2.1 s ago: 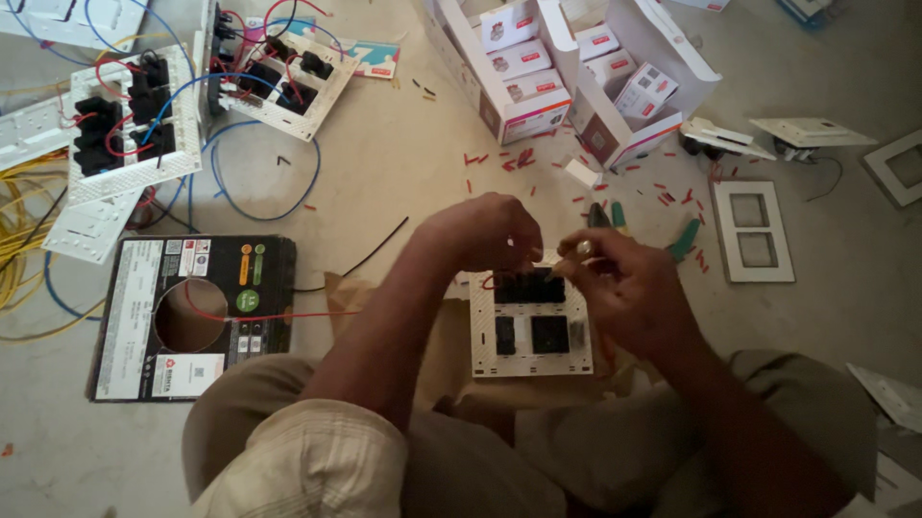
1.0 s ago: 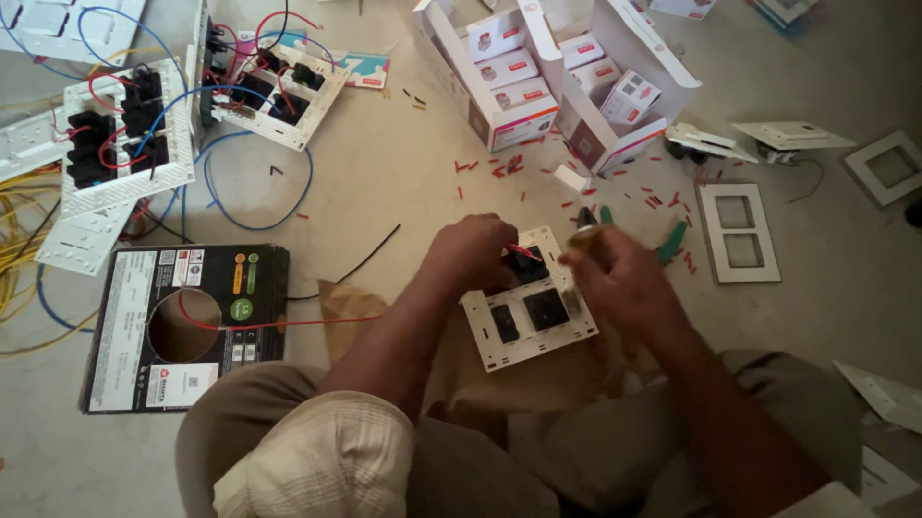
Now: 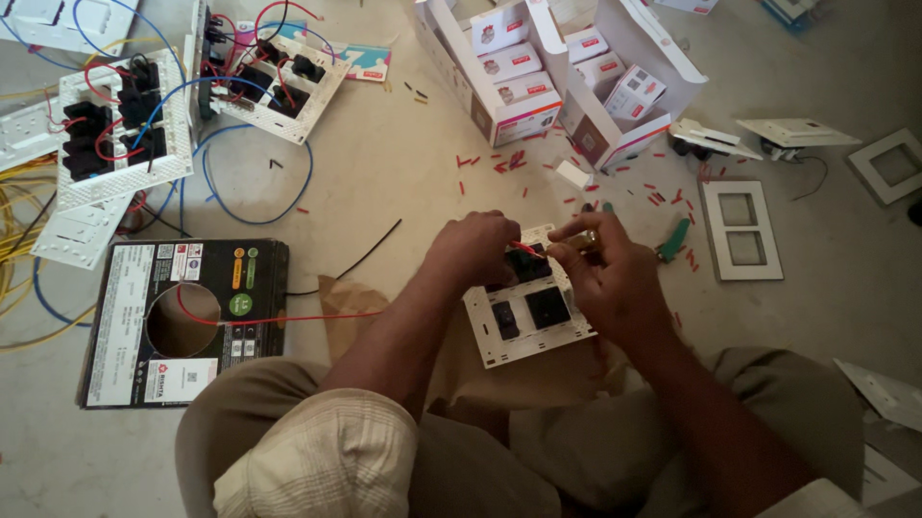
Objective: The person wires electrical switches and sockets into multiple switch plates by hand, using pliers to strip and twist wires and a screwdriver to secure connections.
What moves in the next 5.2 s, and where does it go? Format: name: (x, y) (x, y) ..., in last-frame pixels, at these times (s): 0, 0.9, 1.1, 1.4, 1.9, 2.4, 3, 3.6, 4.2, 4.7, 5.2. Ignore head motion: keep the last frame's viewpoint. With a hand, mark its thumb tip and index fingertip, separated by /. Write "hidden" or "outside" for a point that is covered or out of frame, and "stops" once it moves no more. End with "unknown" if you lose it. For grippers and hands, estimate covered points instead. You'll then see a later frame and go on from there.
small yellow screwdriver: (575, 242) (549, 253) (551, 246) (549, 246) (564, 255) (564, 258) (565, 258) (567, 276) (565, 278) (564, 277) (607, 239)
short red jumper wire: (524, 249) (523, 243) (522, 242) (518, 241) (529, 229) (532, 230) stops
left hand: (503, 281)/(510, 249) (507, 269)/(512, 249) (507, 269)/(514, 246) (510, 286)/(508, 231) (513, 287)/(514, 230) (509, 284)/(513, 224) (510, 283)/(518, 223) stops
right hand: (554, 248)/(570, 229) (548, 261)/(552, 221) (545, 251)/(548, 213) (540, 238)/(549, 219) (552, 256)/(559, 237) (550, 264)/(561, 254) (556, 267)/(563, 250) (548, 273)/(558, 261) (553, 280)/(556, 272) (559, 285)/(557, 273) (584, 264)/(602, 244)

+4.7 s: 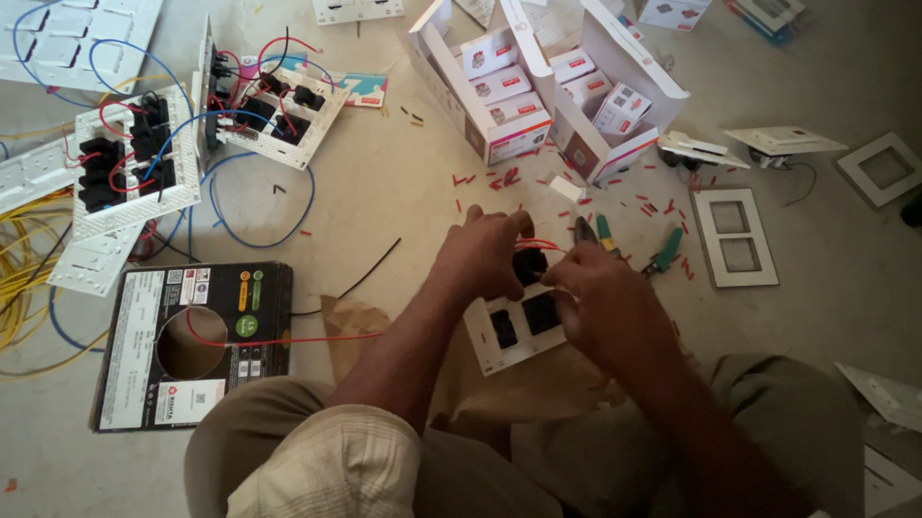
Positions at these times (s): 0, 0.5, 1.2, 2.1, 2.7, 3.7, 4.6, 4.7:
small yellow screwdriver: (562, 288) (603, 250) (579, 261) (577, 262) (580, 256) (578, 262) stops
long red wire: (331, 338) (331, 338) (331, 338) (331, 338) (331, 338) (357, 323) stops
short red jumper wire: (536, 243) (535, 245) (544, 266) (541, 264) (548, 255) (549, 267) stops
left hand: (511, 295)/(523, 235) (509, 295)/(521, 237) (521, 280)/(526, 265) (530, 256)/(536, 250) (542, 255)/(531, 240) (546, 269)/(559, 236) (546, 270)/(542, 256) (544, 266)/(544, 253)
right hand: (557, 296)/(556, 284) (582, 275)/(599, 254) (555, 274)/(560, 264) (554, 262)/(556, 279) (564, 253)/(561, 263) (551, 269)/(553, 271) (535, 274)/(541, 268) (537, 272)/(541, 266)

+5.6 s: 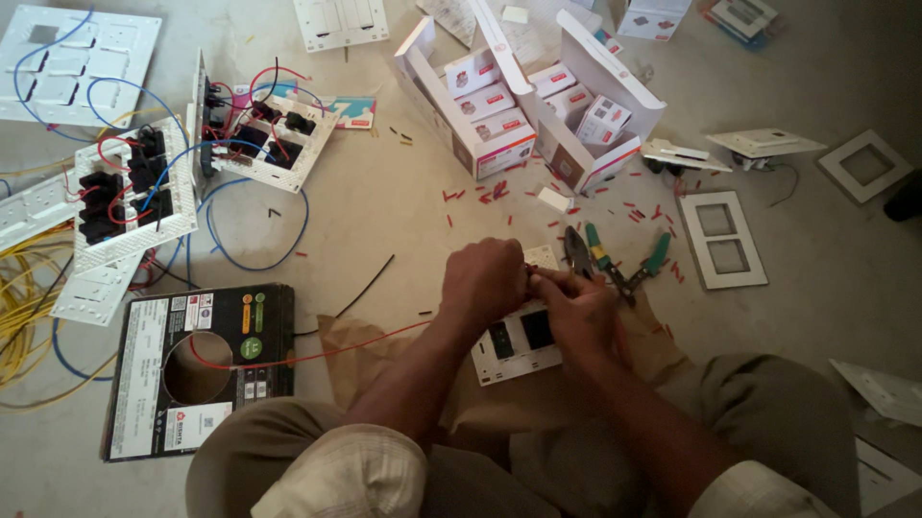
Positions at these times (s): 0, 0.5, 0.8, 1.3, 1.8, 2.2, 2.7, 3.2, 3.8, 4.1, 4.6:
white switch plate with black modules: (521, 315) (518, 316) (516, 321) (513, 300) (512, 291) (510, 287) (508, 284) (510, 286) (514, 283) stops
short red jumper wire: (529, 272) (523, 277) (521, 292) (508, 295) (507, 292) (502, 294) (501, 293) (503, 291) (504, 286) (522, 293) (531, 269)
left hand: (531, 275)/(509, 272) (515, 288)/(493, 242) (517, 290)/(504, 275) (517, 276)/(502, 250) (517, 273)/(502, 245) (502, 261)/(500, 238) (498, 250)/(498, 234) (497, 248)/(498, 234) (502, 249)/(500, 235) (532, 278)/(501, 241) (535, 284)/(521, 212)
right hand: (535, 280)/(532, 270) (532, 283)/(531, 274) (539, 282)/(542, 270) (540, 285)/(547, 283) (542, 283)/(548, 281) (534, 284)/(541, 286) (535, 286)/(537, 276) (536, 281)/(538, 272) (539, 274)/(540, 272) (536, 270)/(536, 269) (541, 265)/(535, 257)

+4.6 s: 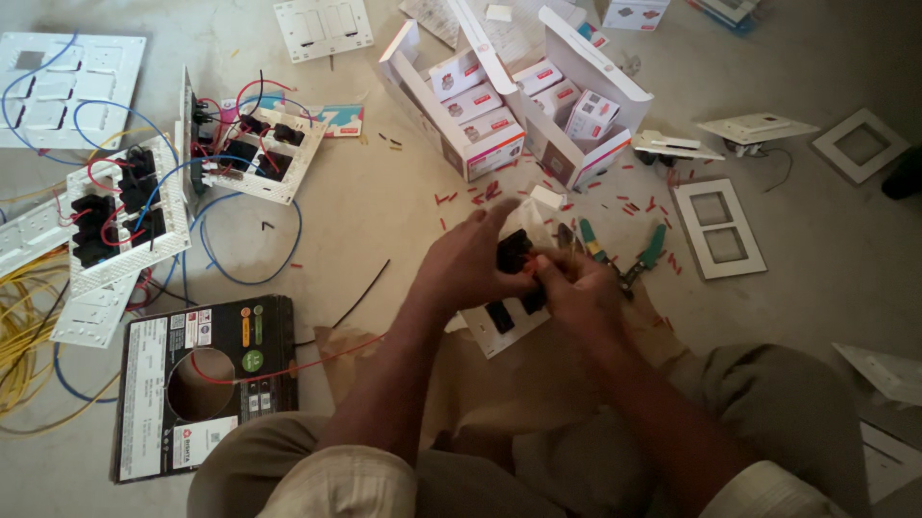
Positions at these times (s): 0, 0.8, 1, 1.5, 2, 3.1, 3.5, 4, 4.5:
white switch plate with black modules: (510, 279) (499, 294) stops
small yellow screwdriver: (573, 256) (537, 282) (540, 281) (523, 277) (527, 278) (520, 277) (522, 281) (523, 282) (535, 283)
long red wire: (360, 347) (355, 362) (355, 364) (352, 363) (353, 356) (354, 360) (351, 363) stops
left hand: (531, 281)/(514, 209) (491, 242)/(491, 246) (492, 245)/(498, 245) (492, 245)/(494, 246) (494, 242)/(492, 244) (494, 244)/(496, 241) (499, 246)/(501, 240) stops
right hand: (539, 262)/(532, 254) (522, 298)/(533, 276) (527, 297)/(535, 272) (531, 295)/(524, 272) (527, 293)/(526, 284) (522, 283)/(522, 282) (520, 285)/(520, 278) (517, 287)/(519, 284) (527, 286)/(533, 283)

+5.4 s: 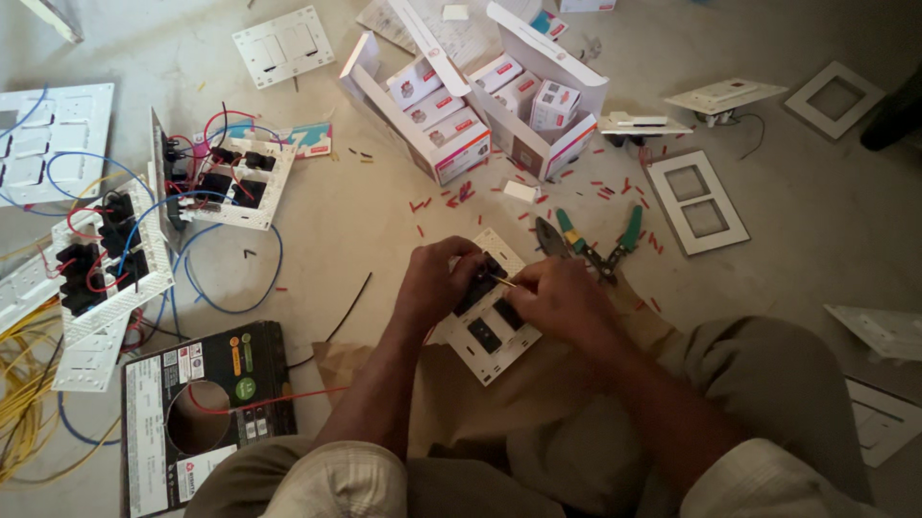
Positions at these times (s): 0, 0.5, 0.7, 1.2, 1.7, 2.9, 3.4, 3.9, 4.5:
small yellow screwdriver: (511, 283) (523, 289) (525, 279) (522, 287) (522, 272) (513, 278) (522, 276) (524, 255) (516, 259)
left hand: (479, 256)/(477, 252) (482, 261)/(479, 258) (489, 263)/(482, 260) (474, 242)/(466, 244) (478, 253)/(479, 254) (483, 266)/(488, 257) (476, 255)/(482, 250) (507, 278)/(489, 253) (491, 280)/(484, 275)
right hand: (510, 292)/(516, 284) (522, 298)/(529, 289) (520, 296)/(529, 285) (518, 305)/(528, 288) (499, 268)/(503, 254) (504, 270)/(504, 280) (506, 283)/(509, 267) (502, 264)/(505, 284) (503, 276)/(508, 267)

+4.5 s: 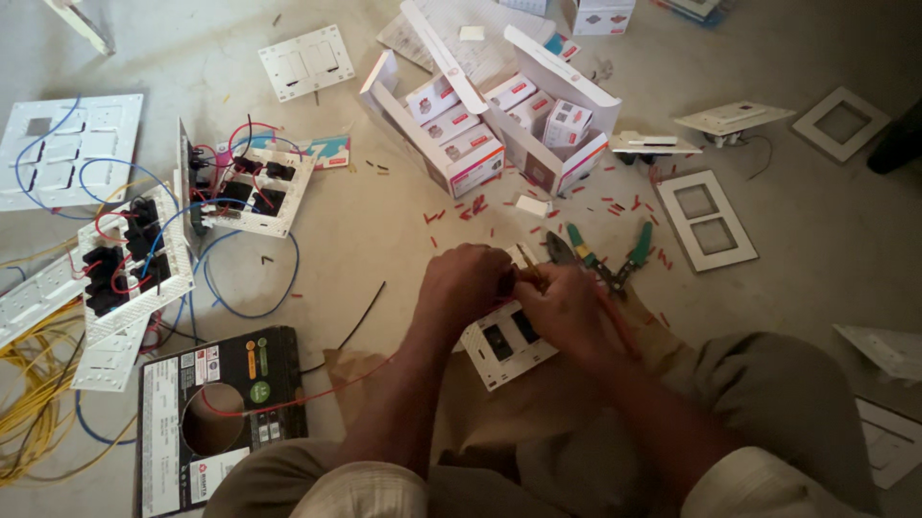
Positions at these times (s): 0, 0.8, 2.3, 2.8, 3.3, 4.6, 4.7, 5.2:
white switch plate with black modules: (504, 317) (505, 315) (498, 285) (500, 283) (500, 282) (503, 281) (502, 282) (518, 285)
small yellow screwdriver: (530, 266) (546, 268) (540, 265) (539, 272) (536, 268) (556, 258) (554, 262) (549, 250)
left hand: (505, 286)/(497, 281) (488, 256)/(473, 246) (480, 242)/(465, 257) (482, 240)/(469, 253) (480, 239)/(468, 253) (486, 237)/(472, 249) (491, 236)/(475, 242) (521, 271)/(516, 244)
right hand: (517, 283)/(521, 275) (520, 285)/(521, 274) (523, 279)/(525, 269) (522, 281)/(524, 269) (518, 281)/(519, 267) (522, 272)/(517, 262) (521, 271)/(516, 256) (522, 266)/(525, 255)

